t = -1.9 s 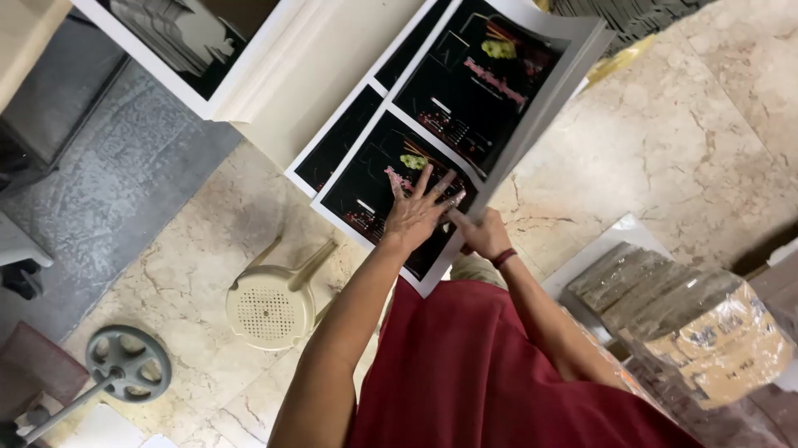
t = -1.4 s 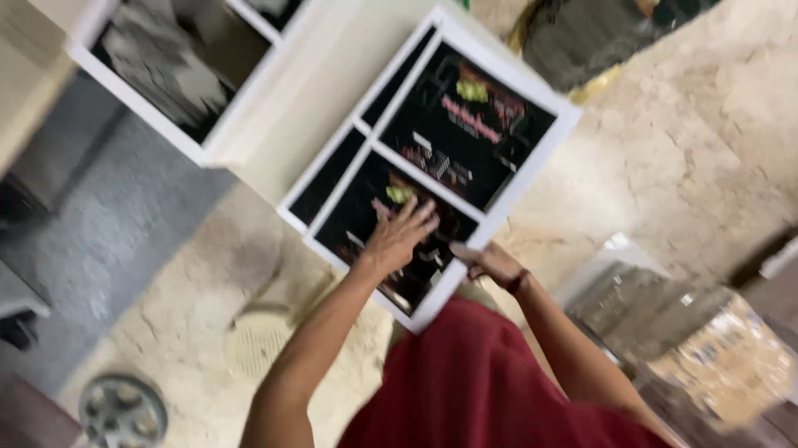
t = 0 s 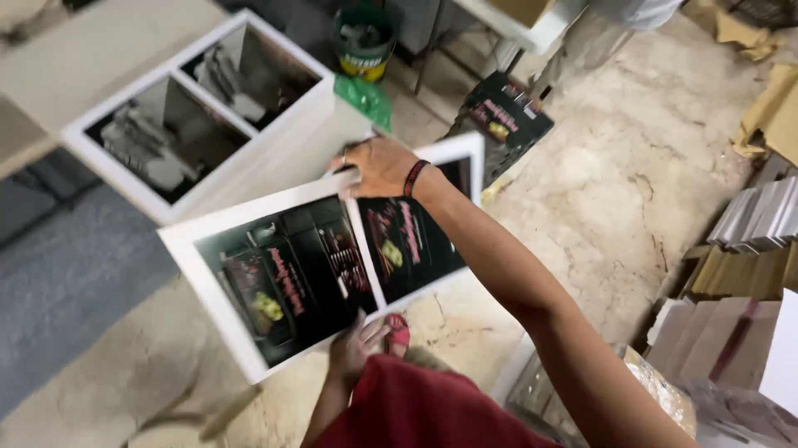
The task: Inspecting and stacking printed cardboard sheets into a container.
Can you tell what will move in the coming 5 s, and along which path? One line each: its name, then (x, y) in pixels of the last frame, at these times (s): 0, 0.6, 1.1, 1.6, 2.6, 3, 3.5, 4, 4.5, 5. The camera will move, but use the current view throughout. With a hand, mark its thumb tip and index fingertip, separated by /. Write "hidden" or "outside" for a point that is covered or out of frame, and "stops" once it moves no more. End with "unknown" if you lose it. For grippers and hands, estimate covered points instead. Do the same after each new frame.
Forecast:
white-bordered die-cut cardboard sheet: (349, 249) (351, 262) (352, 244) (352, 239) (362, 243) (365, 240) (366, 241) (373, 237) (377, 240) (380, 236)
black printed box blank: (418, 236) (403, 214) (408, 173) (407, 161) (405, 161) (411, 161) (407, 164) (413, 145) (427, 154) (450, 138)
black printed box blank: (289, 280) (309, 295) (320, 278) (318, 276) (325, 283) (327, 281) (325, 285) (330, 275) (344, 273) (350, 271)
left hand: (362, 319)/(367, 310) (435, 314)/(428, 312) (439, 210)/(393, 191) (430, 215)/(392, 193) (423, 242)/(420, 199) (409, 248)/(434, 223) (413, 246)/(426, 216) (412, 244)/(424, 218) (437, 235)/(428, 213) (470, 223)/(454, 221)
right hand: (341, 198)/(331, 173) (453, 225)/(453, 236) (438, 216)/(451, 224) (447, 210)/(456, 217) (427, 247)/(437, 262) (426, 246)/(433, 257) (419, 247)/(427, 254) (418, 231)/(420, 222) (457, 206)/(464, 223) (450, 223)/(445, 231)

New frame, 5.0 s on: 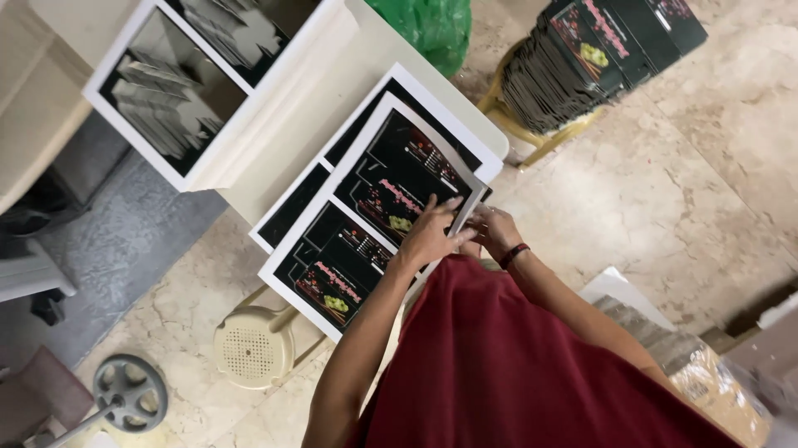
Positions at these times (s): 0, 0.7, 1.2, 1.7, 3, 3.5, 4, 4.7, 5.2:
white-bordered die-cut cardboard sheet: (377, 227) (349, 223) (372, 212) (369, 233) (355, 234) (365, 226) (371, 222) (373, 222) (360, 226)
black printed box blank: (407, 180) (479, 166) outside (626, 17) (625, 28) stops
black printed box blank: (337, 268) (324, 267) (333, 267) (332, 282) (344, 258) (352, 250) (367, 248) (370, 248) (355, 252)
left hand: (473, 238)/(459, 226) (455, 241)/(445, 223) (460, 217)/(444, 192) (384, 318)/(360, 313) (379, 273)/(329, 254) (355, 300)/(348, 258) (373, 301)/(373, 251) (373, 297)/(375, 254) (323, 336)/(296, 312)
right hand: (474, 203)/(471, 208) (514, 177)/(512, 191) outside (680, 30)/(677, 49) (390, 272)/(388, 268) (391, 283)/(398, 289) (377, 299)/(391, 317) (380, 304)/(382, 322) (425, 287)/(436, 303)

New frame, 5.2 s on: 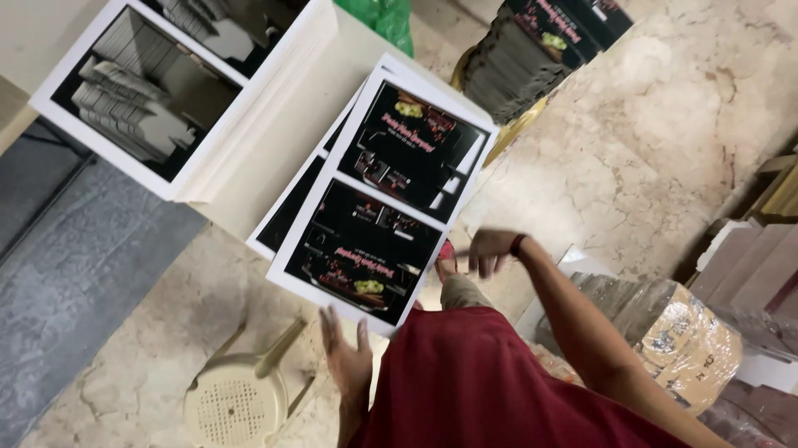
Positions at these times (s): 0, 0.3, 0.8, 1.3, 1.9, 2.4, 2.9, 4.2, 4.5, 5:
white-bordered die-cut cardboard sheet: (387, 199) (393, 203) (390, 199) (393, 196) (327, 145) (169, 8) (182, 39) (198, 61) stops
black printed box blank: (362, 251) (361, 258) (352, 254) (359, 255) (383, 259) (383, 259) (383, 259) (402, 245) (443, 195) outside
left hand: (366, 322)/(331, 304) (380, 301)/(337, 318) (359, 309)/(346, 318) (364, 311)/(336, 327) (287, 274)/(267, 282) (102, 133)/(47, 139) (198, 155)/(141, 130) (376, 278)/(357, 279) (425, 219)/(403, 210) (572, 14)/outside
right hand: (459, 251)/(471, 268) (475, 125)/(490, 114) (469, 120)/(473, 105) (483, 106)/(499, 106) (449, 60)/(448, 46) outside (301, 17)/outside (430, 205)/(423, 193) (484, 158)/(473, 144) outside

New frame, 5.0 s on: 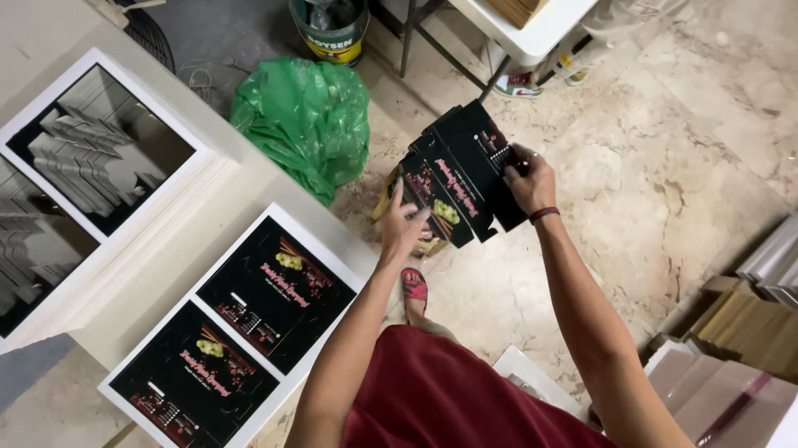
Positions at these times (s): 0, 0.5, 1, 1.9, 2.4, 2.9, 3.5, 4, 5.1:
white-bordered die-cut cardboard sheet: (237, 336) (237, 336) (237, 336) (230, 346) (216, 350) (217, 348) (231, 343) (236, 341) (238, 376)
left hand: (428, 212)/(396, 182) (436, 156)/(413, 133) (403, 158)/(366, 135) outside/(158, 442) outside/(147, 445) outside/(152, 442) outside/(157, 447) (179, 444)/(158, 445) (305, 350)/(258, 324)
right hand: (505, 170)/(510, 148) (502, 187)/(518, 192) (517, 191)/(525, 191) (344, 288)/(354, 281) (337, 290)/(344, 287) (335, 278)/(347, 282) (316, 298)/(334, 284) (323, 301)/(335, 295) (342, 333)/(357, 327)

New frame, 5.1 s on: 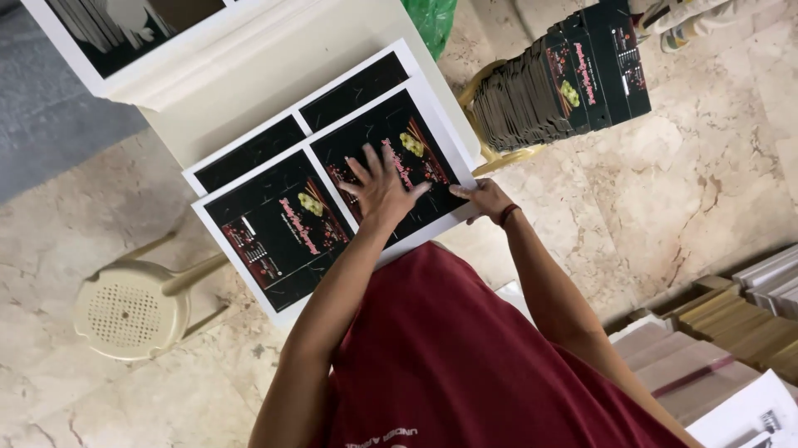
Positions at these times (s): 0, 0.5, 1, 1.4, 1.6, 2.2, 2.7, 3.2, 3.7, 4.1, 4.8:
left hand: (426, 188)/(380, 150) (438, 182)/(392, 134) (429, 183)/(398, 132) (435, 184)/(417, 141) (435, 180)/(413, 142) (416, 187)/(417, 147) (371, 224)/(402, 168) (377, 218)/(407, 161) (414, 220)/(430, 162) (437, 190)/(434, 141) (446, 191)/(439, 129)
right hand: (450, 189)/(457, 192) (443, 182)/(462, 179) (432, 181)/(454, 173) (412, 136)/(436, 131) (393, 145)/(414, 141) (483, 137)/(489, 146) (376, 240)/(377, 238) (378, 241)/(375, 244) (422, 204)/(426, 214) (432, 198)/(428, 208) (439, 220)/(436, 198)

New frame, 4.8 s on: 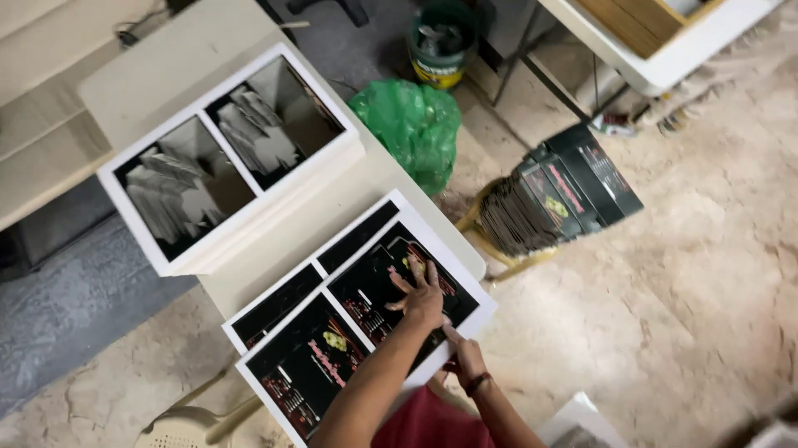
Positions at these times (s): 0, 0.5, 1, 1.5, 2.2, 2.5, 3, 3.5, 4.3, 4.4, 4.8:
left hand: (445, 320)/(430, 263) (438, 317)/(434, 266) (440, 317)/(436, 269) (440, 318)/(432, 267) (426, 316)/(435, 270) (397, 313)/(414, 291) (281, 325)/(275, 307) (274, 357)/(272, 324) (315, 429)/(330, 376) (322, 424)/(333, 370) (332, 420)/(341, 365)
right hand: (450, 347)/(444, 324) (438, 313)/(440, 329) (435, 319)/(431, 329) (433, 323)/(434, 332) (431, 329)/(439, 332) (454, 329)/(454, 338) (364, 402)/(376, 399) (312, 438)/(323, 440) (329, 439)/(328, 446) (347, 425)/(344, 434) (348, 417)/(347, 427)

